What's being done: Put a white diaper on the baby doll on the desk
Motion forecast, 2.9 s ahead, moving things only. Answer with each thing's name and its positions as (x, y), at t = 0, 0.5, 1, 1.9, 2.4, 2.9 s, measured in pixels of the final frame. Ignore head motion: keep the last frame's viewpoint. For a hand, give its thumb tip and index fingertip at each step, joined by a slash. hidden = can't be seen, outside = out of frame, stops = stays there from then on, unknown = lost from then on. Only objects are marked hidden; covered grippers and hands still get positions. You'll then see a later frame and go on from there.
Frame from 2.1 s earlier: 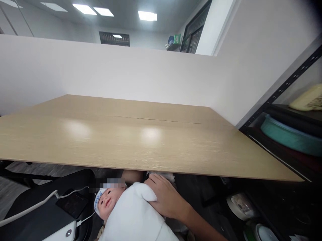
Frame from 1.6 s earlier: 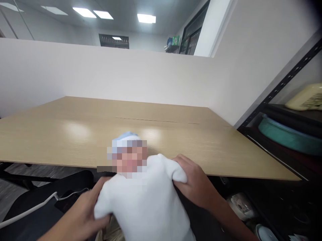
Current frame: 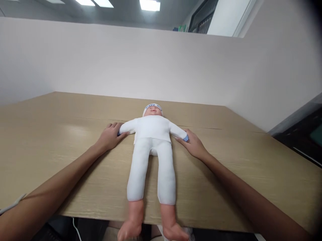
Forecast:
baby doll in white outfit: (152, 136) (151, 119) stops
left hand: (129, 131)/(125, 125) (130, 117)/(126, 111) unknown
right hand: (177, 137)/(179, 133) (170, 121)/(173, 118) (177, 122)/(179, 117) (184, 120)/(185, 122) (184, 121)/(184, 122) (182, 121)/(182, 120)

